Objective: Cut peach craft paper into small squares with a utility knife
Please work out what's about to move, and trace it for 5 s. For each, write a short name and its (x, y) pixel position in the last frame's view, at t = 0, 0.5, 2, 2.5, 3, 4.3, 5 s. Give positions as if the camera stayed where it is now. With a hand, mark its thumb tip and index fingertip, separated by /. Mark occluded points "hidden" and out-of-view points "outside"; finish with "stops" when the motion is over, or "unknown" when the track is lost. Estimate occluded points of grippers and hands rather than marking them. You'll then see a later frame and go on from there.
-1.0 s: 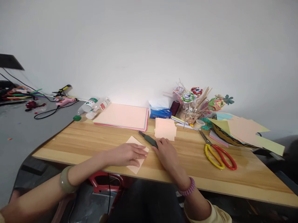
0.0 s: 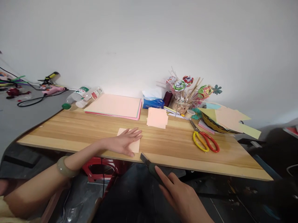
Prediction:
dark green utility knife: (154, 171) (149, 169) (146, 166) (147, 166) (147, 164) (147, 148) (145, 143)
folded peach paper: (129, 140) (128, 140) (128, 140) (128, 139) (128, 140) (127, 133) (127, 133)
left hand: (135, 156)/(144, 136) (132, 153)/(144, 137) (138, 148)/(144, 136) (138, 148)/(144, 137) (138, 149)/(144, 136) (136, 139)/(138, 126) (137, 139)/(136, 125)
right hand: (163, 185)/(157, 168) (161, 183)/(153, 167) (157, 182)/(150, 164) (158, 182)/(151, 164) (155, 178)/(149, 161) (153, 157)/(146, 143) (149, 151)/(146, 139)

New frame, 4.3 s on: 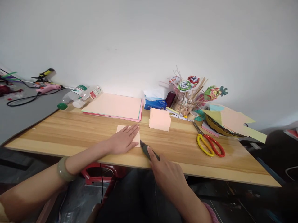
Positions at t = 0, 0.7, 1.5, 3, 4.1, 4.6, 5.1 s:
dark green utility knife: (150, 153) (148, 147) (147, 143) (150, 134) (164, 158) (165, 161) (155, 164)
folded peach paper: (128, 136) (128, 136) (128, 136) (128, 136) (135, 142) (133, 140) (131, 137)
left hand: (138, 143)/(140, 129) (138, 143)/(137, 128) (138, 143)/(137, 128) (138, 143)/(137, 128) (131, 146)/(135, 146) unknown
right hand: (157, 164)/(149, 148) (152, 156)/(149, 143) (150, 150)/(148, 137) (152, 141)/(152, 131) (169, 168)/(164, 152) (172, 172)/(165, 155) (164, 175)/(156, 159)

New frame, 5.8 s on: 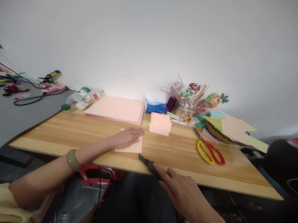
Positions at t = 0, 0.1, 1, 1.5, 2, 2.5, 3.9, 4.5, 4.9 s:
dark green utility knife: (153, 169) (153, 171) (152, 169) (153, 168) (155, 168) (155, 167) (154, 157) (152, 148) (151, 148)
left hand: (140, 140)/(145, 134) (140, 140)/(145, 134) (142, 143)/(146, 134) (142, 151)/(150, 147) (141, 148)/(150, 140) (139, 143)/(142, 134) (140, 143)/(142, 133) (140, 142)/(140, 130) (139, 142)/(139, 131)
right hand: (162, 182)/(155, 165) (162, 182)/(155, 166) (160, 182)/(154, 165) (161, 182)/(154, 165) (163, 180)/(156, 163) (163, 181)/(156, 163) (160, 166)/(154, 152) (156, 158)/(153, 145) (156, 157)/(152, 144)

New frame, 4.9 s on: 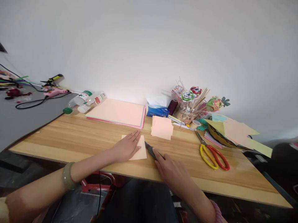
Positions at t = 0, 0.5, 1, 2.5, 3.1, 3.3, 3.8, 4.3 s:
dark green utility knife: (154, 152) (151, 148) (151, 145) (205, 157) (205, 157) (203, 158) (204, 158) (231, 159)
folded peach paper: (134, 147) (134, 147) (134, 147) (142, 135) (140, 138) (137, 139) (131, 148) (131, 147)
peach paper piece: hidden hidden hidden (135, 148) (184, 148) (181, 149) stops
left hand: (141, 146)/(141, 135) (141, 147)/(141, 135) (141, 147)/(141, 134) (127, 148)/(133, 152) (133, 147)/(137, 139) (134, 147)/(135, 143) (127, 159)/(129, 154) (132, 154)/(140, 147)
right hand: (158, 162)/(154, 148) (156, 157)/(153, 145) (155, 152)/(153, 141) (153, 149)/(150, 152) (189, 153)/(188, 153) (193, 159)/(195, 151) (201, 162)/(200, 156) (222, 168)/(227, 167)

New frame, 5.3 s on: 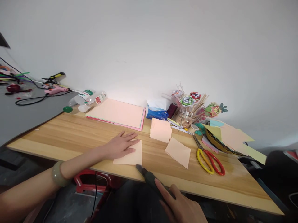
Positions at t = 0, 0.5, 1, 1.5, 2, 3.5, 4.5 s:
dark green utility knife: (152, 180) (152, 180) (153, 181) (152, 181) (153, 175) (149, 157) (203, 155)
folded peach paper: (129, 152) (130, 152) (130, 152) (130, 152) hidden (130, 151) (117, 138)
left hand: (134, 150)/(139, 141) (140, 159)/(147, 148) unknown
right hand: (166, 199)/(157, 180) (165, 199)/(157, 180) (165, 199)/(157, 180) (166, 200)/(157, 180) (162, 192)/(156, 174) (156, 169)/(153, 154) (207, 164)/(209, 154)

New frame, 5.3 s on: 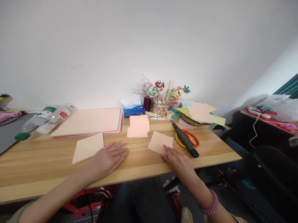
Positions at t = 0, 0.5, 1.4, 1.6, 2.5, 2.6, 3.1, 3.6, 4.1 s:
peach paper piece: (161, 143) (129, 154) (147, 159) (147, 161) (137, 162) (136, 161) (136, 164) (137, 166) (139, 165)
peach paper piece: hidden hidden (124, 161) (121, 172) (90, 145) stops
left hand: (122, 157)/(129, 153) (123, 170)/(130, 163) (112, 181)/(123, 170) (104, 195)/(119, 182) (121, 181)/(127, 169) (121, 181)/(127, 170) (122, 179)/(126, 170) (122, 174)/(129, 164) (121, 174)/(127, 170)
right hand: (165, 154)/(164, 146) (137, 167)/(132, 164) (158, 170)/(155, 168) (157, 174)/(153, 168) (126, 187)/(125, 162) (123, 183)/(121, 161) (131, 160)/(129, 145) (149, 181)/(137, 165) (153, 167)/(148, 166)

